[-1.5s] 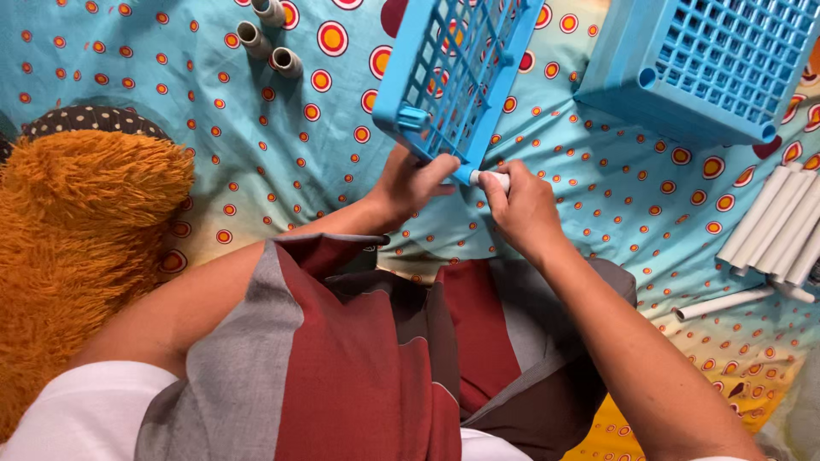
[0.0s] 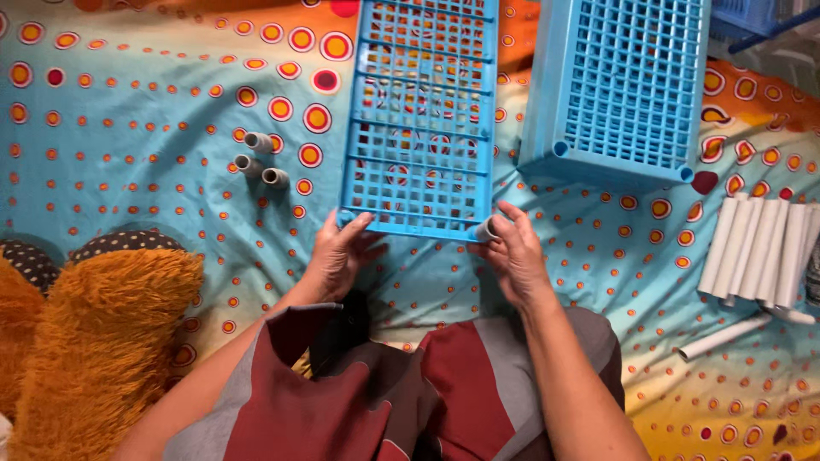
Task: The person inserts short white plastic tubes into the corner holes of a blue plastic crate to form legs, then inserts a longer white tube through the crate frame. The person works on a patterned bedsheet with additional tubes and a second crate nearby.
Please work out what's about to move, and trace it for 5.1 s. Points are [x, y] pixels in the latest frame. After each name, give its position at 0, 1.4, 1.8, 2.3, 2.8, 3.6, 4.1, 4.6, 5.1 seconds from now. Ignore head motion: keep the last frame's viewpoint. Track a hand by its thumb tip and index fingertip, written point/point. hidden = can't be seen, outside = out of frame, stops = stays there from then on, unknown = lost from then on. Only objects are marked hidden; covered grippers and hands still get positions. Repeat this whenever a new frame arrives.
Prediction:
shallow blue plastic lattice tray: [423, 109] [438, 106] [438, 106] [438, 106] [438, 106] [411, 140] [388, 148] [398, 153] [402, 151]
short white plastic tube: [488, 229] [494, 227] [494, 227] [494, 227] [494, 227] [494, 227] [460, 260] [471, 253] [481, 246]
short white plastic tube: [249, 165] [249, 165] [235, 169] [389, 222] [377, 204] [359, 212] [402, 238] [430, 244] [410, 234]
left hand: [367, 216]/[365, 203] [268, 183]/[252, 156] [260, 170]/[240, 149] [382, 230]/[383, 212] [360, 203]/[376, 203] [365, 205]/[378, 202] [384, 246]/[388, 195] [398, 256]/[399, 203] [381, 247]/[385, 198]
right hand: [500, 219]/[498, 204] [379, 220]/[381, 211] [397, 207]/[397, 197] [399, 224]/[399, 204] [387, 213]/[391, 176] [366, 219]/[366, 190] [413, 250]/[418, 217] [435, 257]/[447, 236] [451, 253]/[462, 190]

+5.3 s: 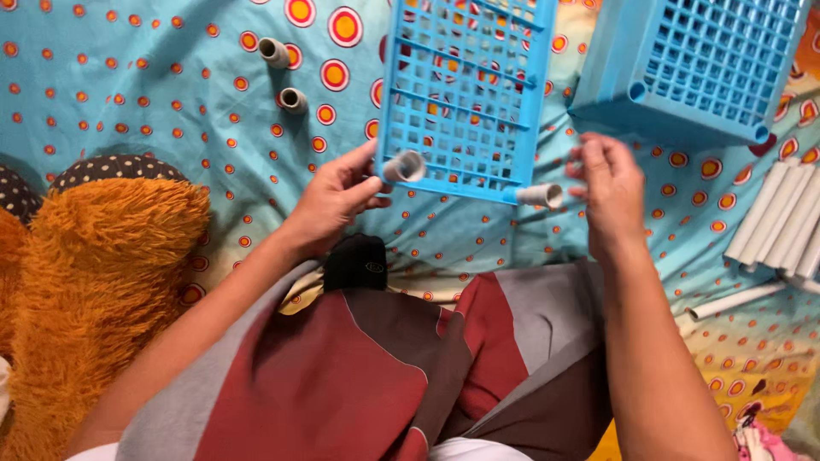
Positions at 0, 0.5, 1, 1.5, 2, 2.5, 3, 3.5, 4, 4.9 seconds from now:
shallow blue plastic lattice tray: [468, 74] [481, 67] [479, 47] outside outside outside [606, 30] [555, 28] outside outside
short white plastic tube: [539, 196] [526, 179] [511, 206] [490, 218] [381, 154] [288, 39] outside outside hidden hidden
short white plastic tube: [404, 168] [366, 158] [348, 183] [331, 105] outside hidden hidden hidden hidden hidden
left hand: [381, 179]/[389, 137] [370, 126]/[378, 147] [347, 162]/[362, 167] [315, 132]/[362, 111] [394, 118]/[398, 98] [420, 114]/[430, 103] [417, 76]/[437, 79] [452, 109]/[462, 96] [417, 71]/[427, 55] [456, 101]/[443, 55]
right hand: [581, 142]/[575, 133] [541, 169]/[515, 174] [544, 153]/[507, 156] [544, 103]/[544, 85] [567, 83]/[563, 75] [546, 103]/[557, 79] [569, 138]/[561, 111] [533, 151]/[526, 128] [548, 200]/[523, 182] [537, 175]/[540, 128]

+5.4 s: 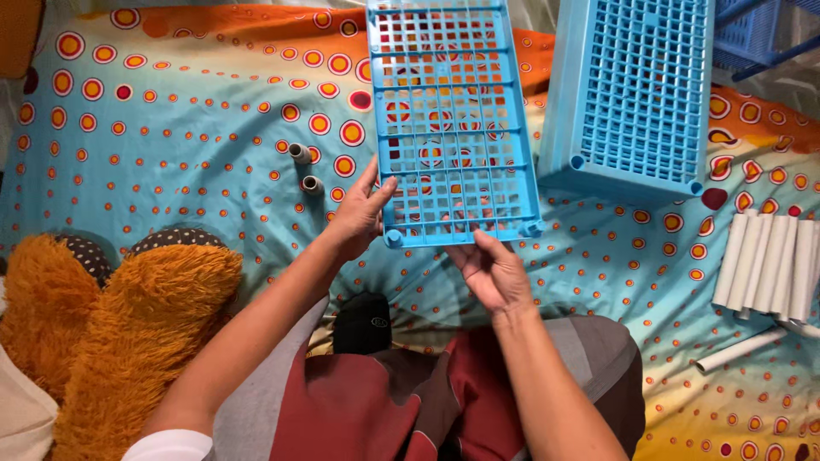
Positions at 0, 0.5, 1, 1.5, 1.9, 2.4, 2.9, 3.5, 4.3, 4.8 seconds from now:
shallow blue plastic lattice tray: [451, 118] [444, 107] [438, 105] [433, 174] stops
short white plastic tube: [313, 186] [313, 186] [313, 186] [315, 181] [373, 200] [486, 235] [518, 231] [493, 235] stops
left hand: [395, 181]/[388, 150] [391, 216]/[375, 190] [381, 208]/[371, 197] [335, 191]/[310, 162] [370, 210]/[365, 191] [462, 248]/[453, 216] [446, 243]/[467, 224] [448, 242]/[469, 226] stops
right hand: [476, 232]/[473, 208] [459, 227]/[460, 207] [463, 214]/[453, 209] [453, 231]/[443, 232] [446, 232]/[429, 226] [503, 239]/[496, 225] [519, 241]/[531, 212] [494, 246]/[498, 219] [492, 250]/[511, 239] [490, 243]/[517, 238]

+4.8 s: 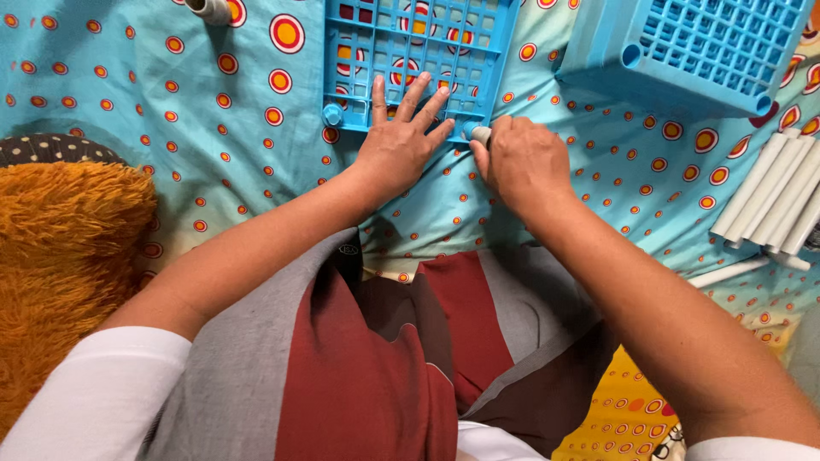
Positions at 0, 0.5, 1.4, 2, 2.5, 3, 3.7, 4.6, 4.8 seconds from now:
shallow blue plastic lattice tray: [420, 38] [420, 38] [412, 33] [412, 36] [422, 28] outside outside outside outside
short white plastic tube: [482, 134] [489, 132] [476, 153] [471, 148] [479, 146] [482, 142] [505, 131] [512, 117] [512, 117]
short white plastic tube: [210, 9] [210, 9] [210, 9] [210, 9] [210, 9] [210, 9] [210, 9] [287, 7] [362, 95]
left hand: [427, 144]/[450, 123] [426, 144]/[447, 122] [431, 144]/[435, 129] [433, 143]/[435, 122] [433, 143]/[433, 117] [433, 135]/[441, 133] [387, 168]/[385, 164] [275, 19]/outside [343, 94]/[355, 81]
right hand: [473, 146]/[505, 141] [476, 127]/[503, 151] [476, 156]/[496, 150] [487, 128]/[490, 153] [472, 138]/[491, 147] [478, 129]/[497, 146] [476, 125]/[507, 119] [442, 116]/[448, 93] [407, 128]/[415, 76]

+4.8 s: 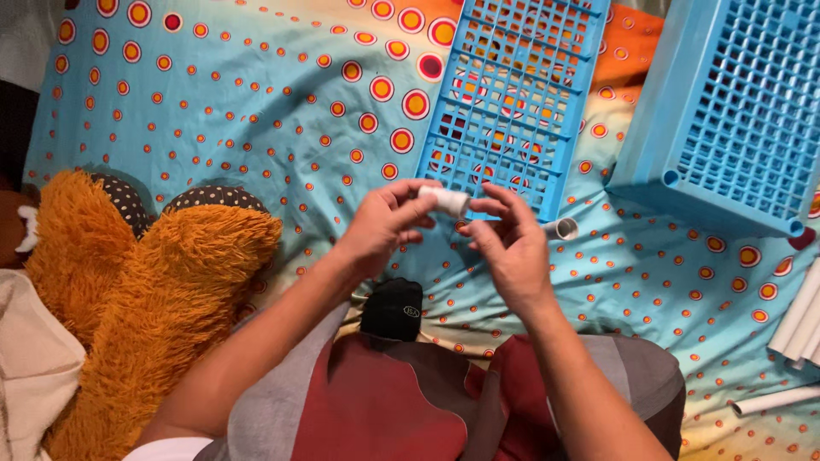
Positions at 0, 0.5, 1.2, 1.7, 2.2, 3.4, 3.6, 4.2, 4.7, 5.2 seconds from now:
shallow blue plastic lattice tray: [515, 92] [515, 92] [512, 98] [509, 104] [537, 111] [544, 117] [545, 116] [466, 121] [466, 127] [466, 127]
short white plastic tube: [560, 230] [560, 230] [560, 230] [557, 241] [555, 250] [545, 251] [547, 248] [501, 217] [500, 228] [500, 243]
short white plastic tube: [445, 201] [475, 205] [460, 195] [485, 195] [536, 208] [559, 219] [593, 209] [536, 232] [530, 236] [521, 241]
left hand: [429, 198]/[439, 189] [390, 192]/[398, 192] [426, 192]/[436, 188] [456, 191]/[454, 177] [507, 227]/[501, 162] [499, 234]/[503, 173] [489, 228]/[487, 172] [382, 185]/[363, 152] [459, 241]/[475, 210] [465, 244]/[484, 212]
right hand: [475, 227]/[486, 190] [483, 212]/[480, 194] [469, 203]/[476, 177] [503, 208]/[513, 173] [550, 227]/[556, 184] [554, 226]/[557, 207] [588, 208]/[587, 192] [532, 229]/[548, 239] [484, 232]/[514, 237] [485, 243]/[515, 252]

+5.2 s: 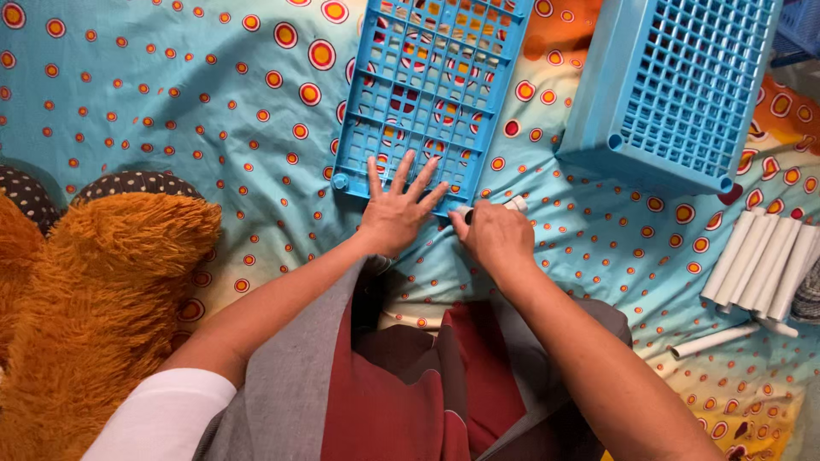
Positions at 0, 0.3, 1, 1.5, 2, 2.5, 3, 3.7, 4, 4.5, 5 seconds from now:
shallow blue plastic lattice tray: [433, 90] [433, 90] [433, 90] [433, 90] [433, 90] [433, 90] [436, 63] [454, 70] [478, 74] [487, 82] [476, 75]
short white plastic tube: [466, 215] [467, 213] [472, 216] [496, 201] [531, 186] [497, 166] [455, 164] [502, 170] [506, 183] [500, 189] [451, 155]
left hand: [431, 217]/[448, 184] [430, 215]/[451, 186] [434, 218]/[451, 186] [432, 219]/[450, 185] [425, 200]/[457, 175] [366, 185]/[348, 182] [391, 161]/[354, 101] [450, 184]/[446, 106] [466, 203]/[468, 111] [470, 203]/[454, 94] [439, 174]/[413, 75]
right hand: [451, 215]/[481, 223] [454, 227]/[480, 215] [463, 240]/[494, 217] [490, 216]/[499, 190] [521, 193]/[535, 174] [494, 173]/[499, 155] [452, 171]/[453, 151] [503, 186]/[504, 154] [505, 201]/[511, 165] [499, 201]/[491, 182] [563, 157]/[545, 143]

